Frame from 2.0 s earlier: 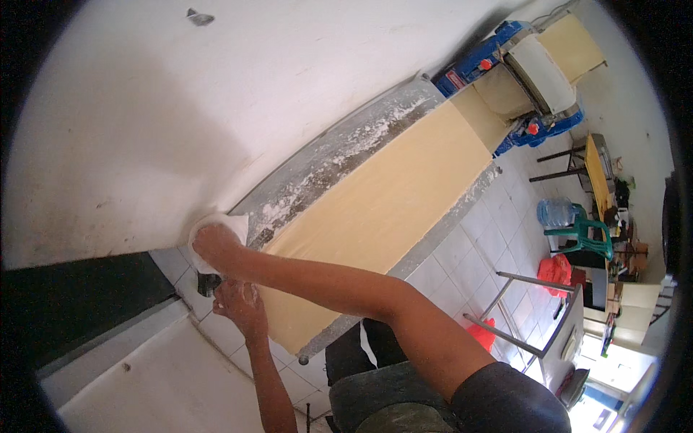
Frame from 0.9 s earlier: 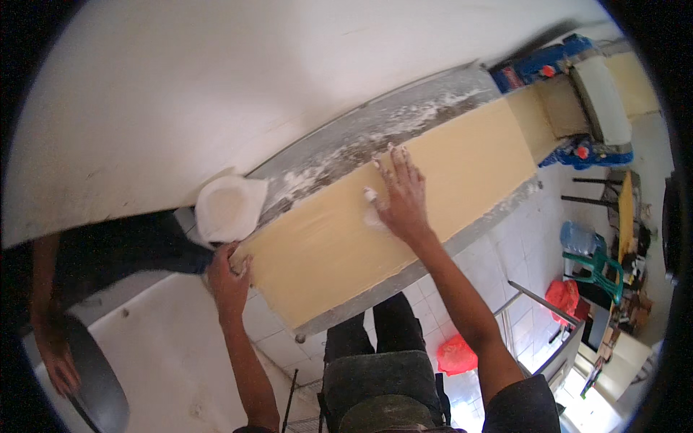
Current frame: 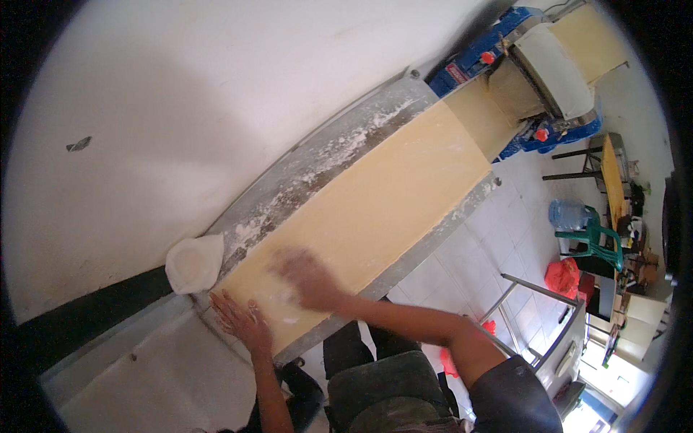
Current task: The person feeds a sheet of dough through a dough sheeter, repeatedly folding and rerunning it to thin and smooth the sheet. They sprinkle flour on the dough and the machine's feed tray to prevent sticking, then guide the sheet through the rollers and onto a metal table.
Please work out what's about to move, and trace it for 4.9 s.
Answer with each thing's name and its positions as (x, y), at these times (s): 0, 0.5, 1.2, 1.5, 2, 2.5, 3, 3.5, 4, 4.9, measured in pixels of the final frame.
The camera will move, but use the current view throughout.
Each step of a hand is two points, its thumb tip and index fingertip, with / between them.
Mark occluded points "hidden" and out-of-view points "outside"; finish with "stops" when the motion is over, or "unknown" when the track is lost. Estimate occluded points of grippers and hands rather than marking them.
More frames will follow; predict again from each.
long yellow dough sheet: (589, 41) (589, 41) (589, 41) (589, 41) (589, 41) (564, 43) (587, 39) (582, 42) (597, 38) (574, 53)
left hand: (252, 305)/(226, 294) (283, 327)/(254, 313) (298, 344)/(271, 330) (350, 317)/(318, 294) (587, 64)/(563, 36) (564, 62)/(547, 39) (564, 62)/(546, 40) unknown
right hand: (300, 285)/(288, 254) (382, 150)/(393, 119) (272, 323)/(247, 308) (376, 223)/(368, 187) (596, 100)/(592, 96) (562, 59)/(554, 55) (595, 34)/(590, 31) (606, 72)/(601, 70) (567, 126)/(564, 128) (495, 126)/(499, 127)

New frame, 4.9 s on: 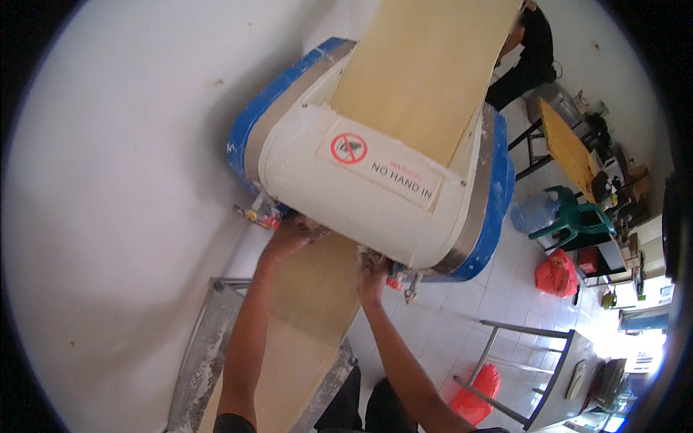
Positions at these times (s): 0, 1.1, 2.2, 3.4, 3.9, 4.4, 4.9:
long yellow dough sheet: (422, 70) (296, 329) (259, 398) (258, 377) (252, 401) (253, 410) (262, 410)
left hand: (320, 231)/(319, 221) (215, 384)/(213, 377) (200, 431)/(199, 431) outside outside outside outside
right hand: (360, 253)/(370, 246) (273, 429)/(277, 391) outside outside outside outside outside

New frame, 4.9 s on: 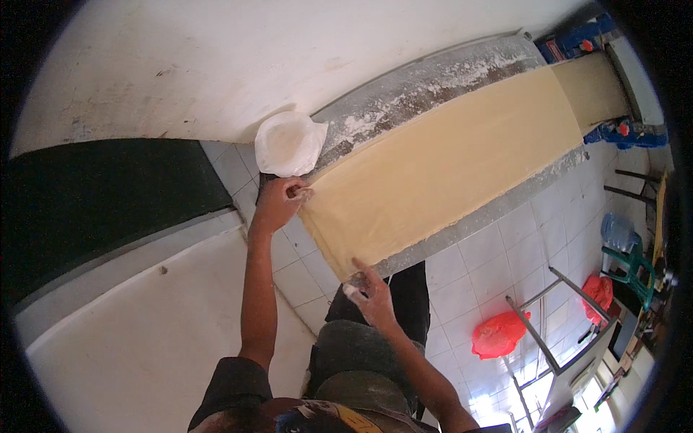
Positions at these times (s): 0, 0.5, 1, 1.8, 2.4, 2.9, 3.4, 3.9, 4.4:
long yellow dough sheet: (449, 168) (448, 164) (516, 123) stops
left hand: (309, 194)/(305, 187) (303, 196)/(295, 187) (405, 244)/(405, 219) (338, 213)/(314, 191) (325, 217)/(298, 199) (335, 230)/(308, 209) (339, 235)/(310, 209) (370, 226)/(341, 202) (633, 105)/(619, 78)
right hand: (345, 291)/(354, 261) (354, 292)/(355, 271) (285, 146)/(287, 145) (502, 107)/(524, 90) (537, 88)/(558, 78) (440, 147)/(453, 114) (306, 238)/(294, 212) (568, 105)/(586, 96) (557, 81)/(559, 79)

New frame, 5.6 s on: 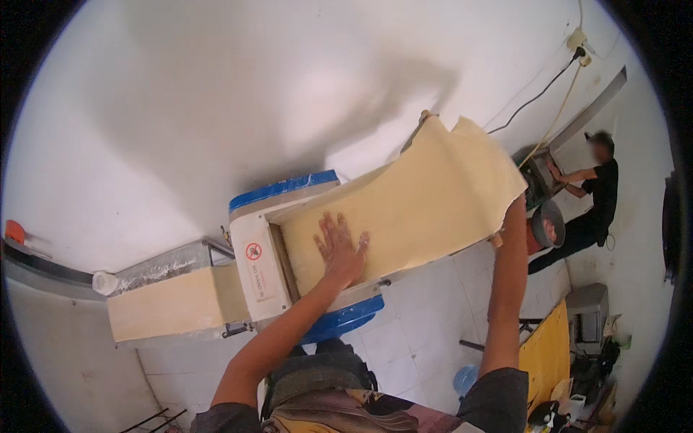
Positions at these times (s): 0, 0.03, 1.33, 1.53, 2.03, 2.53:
long yellow dough sheet: (417, 206) (419, 203) (399, 216) (399, 216) (399, 216) (362, 232)
left hand: (365, 235)/(336, 215) (365, 235)/(336, 215) (346, 270)/(325, 227) (227, 281)/(224, 254) (286, 258)/(291, 246) (278, 268)/(289, 252)
right hand: (486, 174)/(481, 172) (494, 165)/(489, 163) (420, 267)/(420, 263) (369, 334)/(367, 333) (288, 286)/(307, 287) (264, 307)/(286, 305)

